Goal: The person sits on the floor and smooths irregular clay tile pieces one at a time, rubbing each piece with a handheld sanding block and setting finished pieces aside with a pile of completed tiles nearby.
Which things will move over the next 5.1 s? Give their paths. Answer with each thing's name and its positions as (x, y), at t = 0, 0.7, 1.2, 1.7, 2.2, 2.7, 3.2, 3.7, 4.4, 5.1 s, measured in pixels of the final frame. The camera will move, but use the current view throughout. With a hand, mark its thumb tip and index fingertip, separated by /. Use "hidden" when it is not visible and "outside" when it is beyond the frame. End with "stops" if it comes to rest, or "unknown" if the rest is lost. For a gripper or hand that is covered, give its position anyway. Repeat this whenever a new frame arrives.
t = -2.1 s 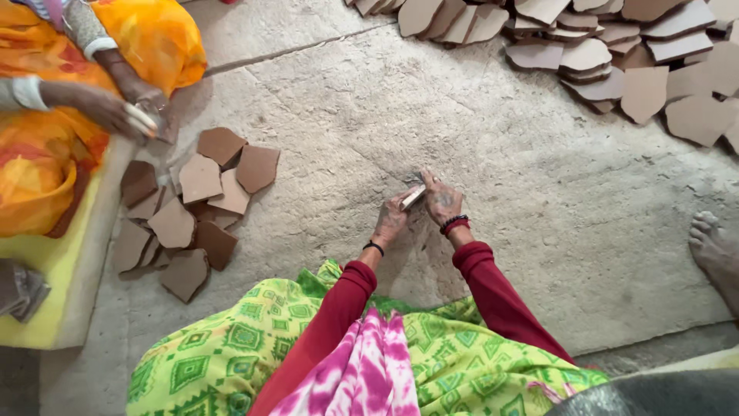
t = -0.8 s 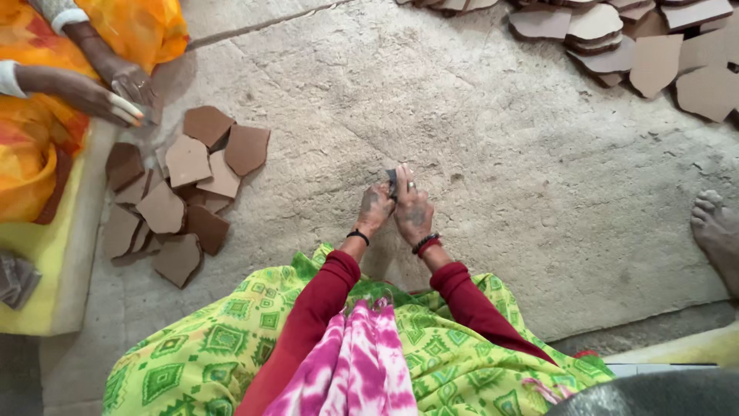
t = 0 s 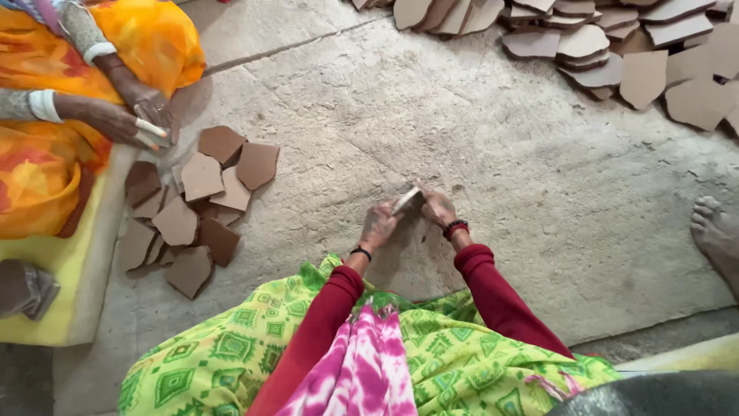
dark sanding block: (417, 187) (399, 186) (404, 184) (408, 179) (406, 177) (410, 183) (411, 186) (382, 188) (401, 188) (412, 174)
left hand: (398, 209)/(404, 195) (405, 204)/(405, 196) (403, 197)/(407, 191) (406, 199)/(406, 188) (403, 195)/(408, 187) (399, 200)/(402, 184) (410, 204)/(407, 190) (395, 205)/(392, 199) (404, 202)/(404, 194) (394, 195)/(399, 187)
right hand: (418, 198)/(411, 177) (411, 205)/(407, 179) (416, 204)/(414, 176) (415, 190)/(405, 170) (416, 187)/(408, 170) (415, 185)/(407, 169) (414, 190)/(408, 175) (395, 208)/(392, 177) (418, 200)/(403, 174) (435, 189)/(420, 159)

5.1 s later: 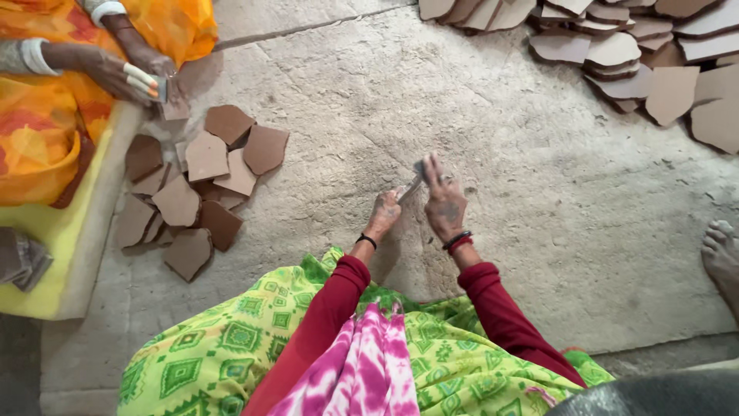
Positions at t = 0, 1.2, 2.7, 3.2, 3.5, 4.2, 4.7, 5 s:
dark sanding block: (421, 171) (442, 171) (399, 170) (429, 174) (404, 165) (426, 173) (425, 172) (419, 174)
right hand: (443, 188)/(431, 157) (447, 172)/(439, 158) (404, 180)/(410, 177) (433, 181)/(434, 174) (408, 174)/(413, 171) (425, 181)/(434, 176) (425, 179)/(429, 175) (421, 179)/(430, 181)

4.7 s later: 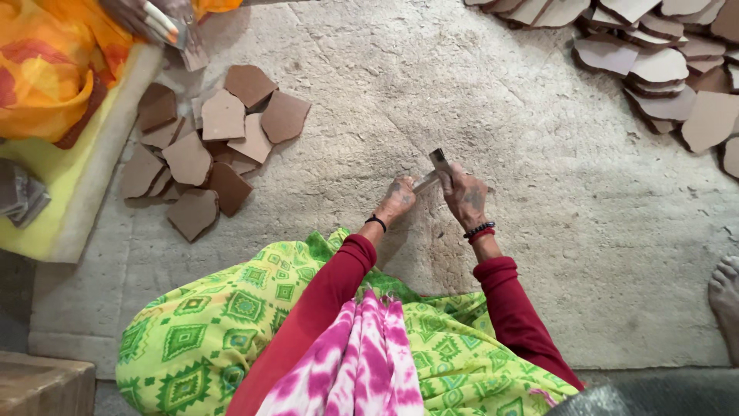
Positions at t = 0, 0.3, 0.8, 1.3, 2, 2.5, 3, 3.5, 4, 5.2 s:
dark sanding block: (441, 165) (435, 166) (429, 162) (479, 169) (446, 180) (420, 177) (420, 179) (423, 180) (418, 180) (495, 189)
pale dusty clay tile: (424, 183) (421, 184) (422, 183) (425, 178) (427, 182) (440, 180) (443, 180) (442, 177) (439, 174) (402, 162)
left hand: (415, 179)/(424, 175) (415, 180)/(422, 174) (416, 183)/(422, 166) (412, 180)/(418, 178) (410, 193)/(419, 180) (429, 191)/(425, 190) (426, 189)/(428, 188) (424, 187)/(429, 184) (422, 184)/(419, 186) (422, 175)/(392, 138)
right hand: (440, 173)/(444, 169) (436, 172)/(444, 175) (432, 165)/(441, 172) (472, 167)/(483, 163) (457, 181)/(460, 153) (424, 195)/(428, 163) (430, 196)/(429, 169) (431, 201)/(434, 171) (434, 198)/(432, 171) (485, 197)/(489, 186)

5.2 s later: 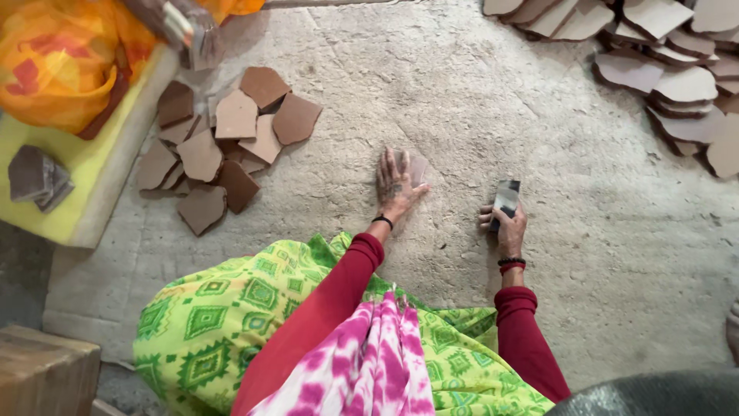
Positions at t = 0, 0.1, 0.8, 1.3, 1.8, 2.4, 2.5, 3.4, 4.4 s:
dark sanding block: (506, 202) (507, 200) (500, 201) (430, 185) (409, 162) (402, 167) (403, 167) (412, 159) (422, 159)
pale dusty clay tile: (409, 170) (408, 170) (397, 181) stops
stack of brown clay tiles: (686, 99) (686, 99) (686, 99) (686, 99) (686, 99) (683, 101) (686, 95) (525, 279) (525, 279)
bunch of tan clay tiles: (548, 15) (548, 15) (548, 15) (548, 15) (548, 15) (548, 15) (548, 15) (548, 15) (549, 152)
left hand: (432, 184)/(404, 145) (430, 184)/(409, 146) (426, 179)/(416, 158) (439, 173)/(445, 171) (420, 151)/(422, 152) (412, 158)/(412, 157) (412, 158)/(413, 157) (423, 149)/(423, 156) (431, 151)/(430, 158)
right hand: (495, 210)/(500, 198) (496, 208)/(499, 199) (491, 207)/(491, 202) (447, 189)/(468, 165) (575, 128)/(588, 125) (649, 99)/(652, 147) (651, 93)/(659, 142) (594, 165)/(596, 156) (564, 165)/(571, 147)

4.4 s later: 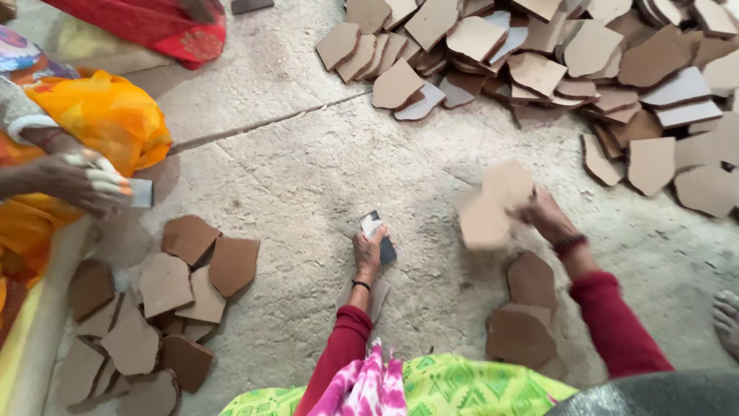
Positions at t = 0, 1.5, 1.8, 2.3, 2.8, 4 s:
dark sanding block: (378, 236) (370, 235) (372, 263) (396, 275) (366, 271) (396, 273)
brown shield-shaped clay tile: hidden (448, 261) (448, 261) (448, 261) (450, 257) (426, 272)
bunch of tan clay tiles: (494, 206) (535, 291) (540, 298) (560, 311) (580, 325) (580, 325)
left hand: (384, 226)/(386, 232) (374, 219)/(375, 221) (380, 250)/(379, 249) (409, 264)/(406, 267) (378, 267)/(366, 271) (394, 251)/(409, 252)
right hand: (511, 207)/(510, 188) (470, 257)/(471, 255) (462, 278)/(470, 267) (490, 310)/(490, 289) (441, 269)/(455, 250) (403, 280)/(405, 271)

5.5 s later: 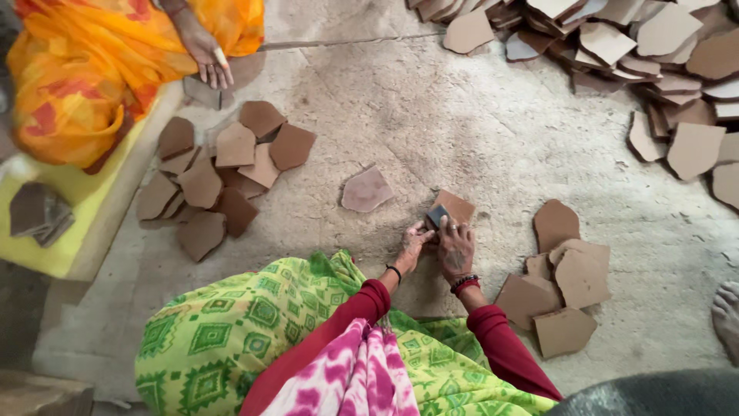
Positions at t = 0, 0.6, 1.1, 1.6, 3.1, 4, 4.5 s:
dark sanding block: (439, 216) (437, 213) (447, 202) (445, 198) (440, 193) (428, 214) (443, 193)
brown shield-shaped clay tile: (453, 210) (454, 207) (438, 221) (435, 221) (436, 220) (455, 206) (438, 218)
right hand: (440, 236)/(446, 216) (445, 231)/(445, 209) (450, 222)/(448, 200) (449, 216)/(446, 197) (443, 213)/(443, 191) (440, 229)/(435, 211) (454, 204)/(447, 190)

